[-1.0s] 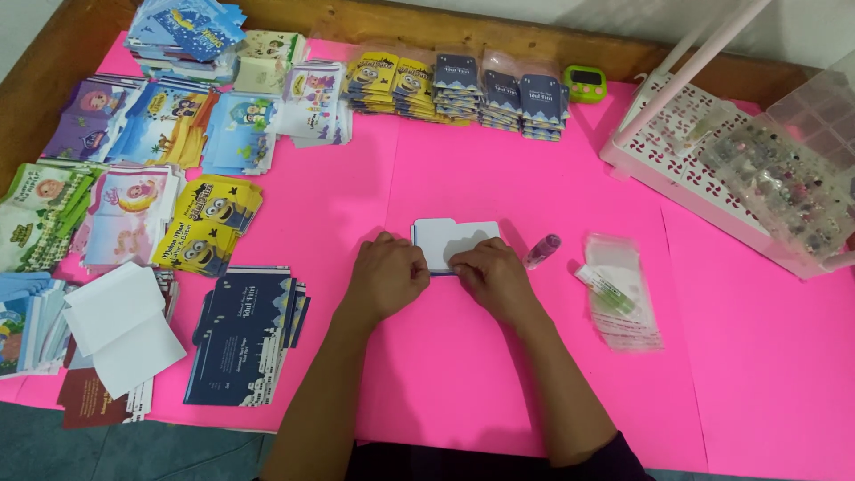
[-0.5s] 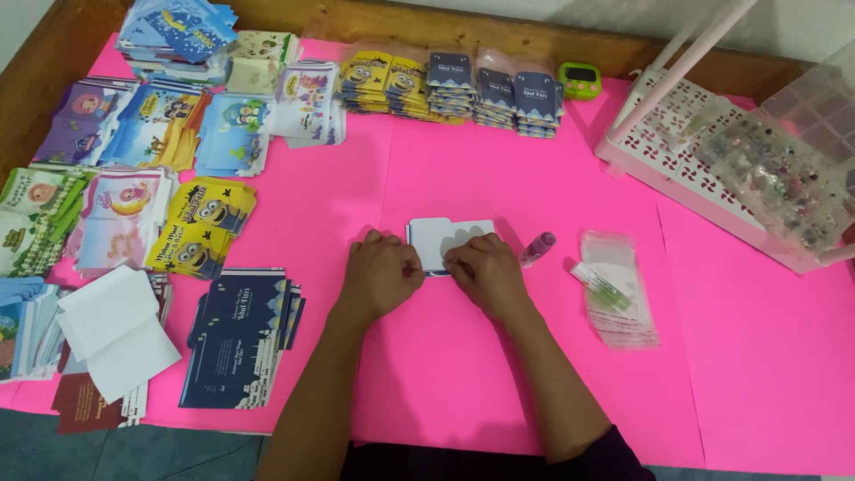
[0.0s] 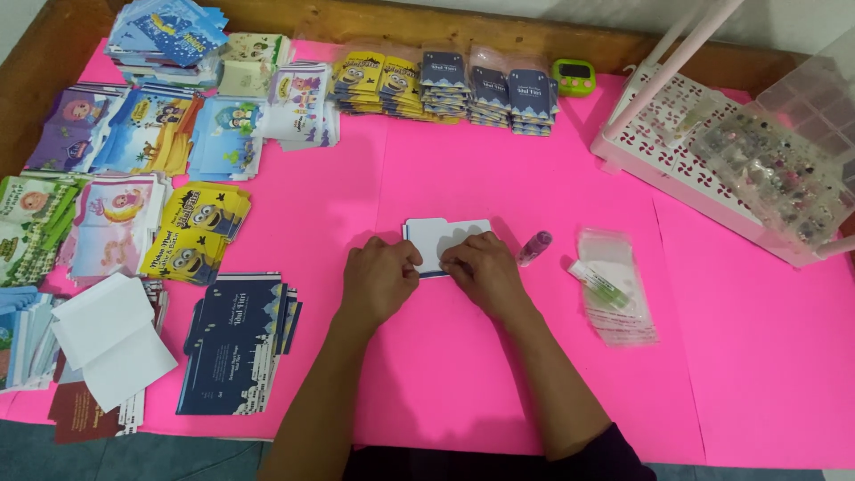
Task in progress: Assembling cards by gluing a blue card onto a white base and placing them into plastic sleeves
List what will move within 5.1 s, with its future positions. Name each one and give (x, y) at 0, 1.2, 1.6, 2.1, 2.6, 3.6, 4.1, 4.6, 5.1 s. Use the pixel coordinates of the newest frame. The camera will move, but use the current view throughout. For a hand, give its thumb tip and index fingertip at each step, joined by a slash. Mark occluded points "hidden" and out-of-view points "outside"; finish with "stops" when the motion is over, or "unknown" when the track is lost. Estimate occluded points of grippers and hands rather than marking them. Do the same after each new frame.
white card with navy folded flaps: (448, 247) (448, 249) (448, 248) (456, 249) (452, 242) (399, 236) stops
left hand: (408, 275)/(414, 268) (405, 275)/(402, 268) (408, 256)/(400, 265) (404, 270)/(404, 267) (413, 261)/(420, 252) (408, 274)/(422, 264) (405, 274)/(417, 260) (425, 270)/(422, 254) (419, 271)/(422, 269)
right hand: (447, 267)/(444, 261) (450, 269)/(449, 261) (444, 271)/(448, 264) (432, 282)/(429, 283) (440, 289)/(427, 285) (436, 271)/(432, 265) (436, 271)/(431, 264) (439, 271)/(431, 257) (448, 270)/(440, 263)

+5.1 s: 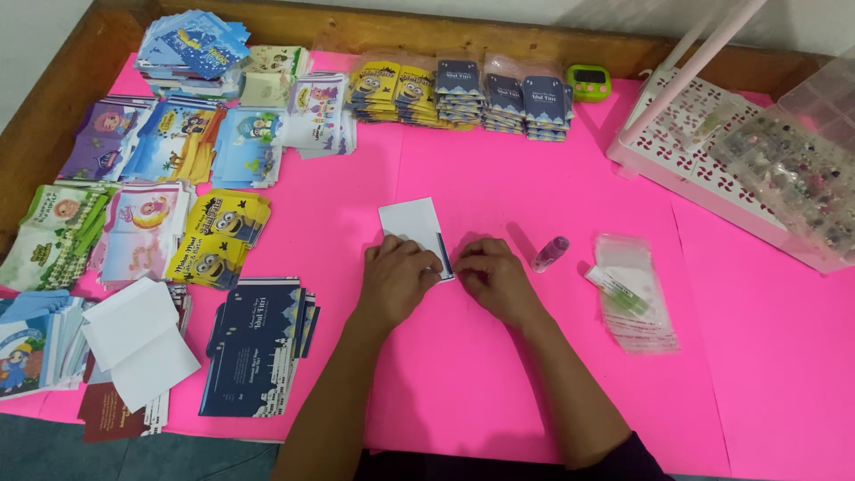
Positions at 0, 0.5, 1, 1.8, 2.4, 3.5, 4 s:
left hand: (434, 276)/(436, 274) (437, 284)/(438, 282) (437, 280)/(439, 277) (403, 289)/(396, 238) (397, 247)/(373, 223) (402, 237)/(391, 221) (405, 236)/(388, 210)
right hand: (463, 276)/(454, 268) (460, 278)/(452, 273) (454, 277)/(457, 272) (456, 276)/(451, 261) (456, 279)/(453, 267) (454, 290)/(447, 283) (447, 287)/(447, 252)

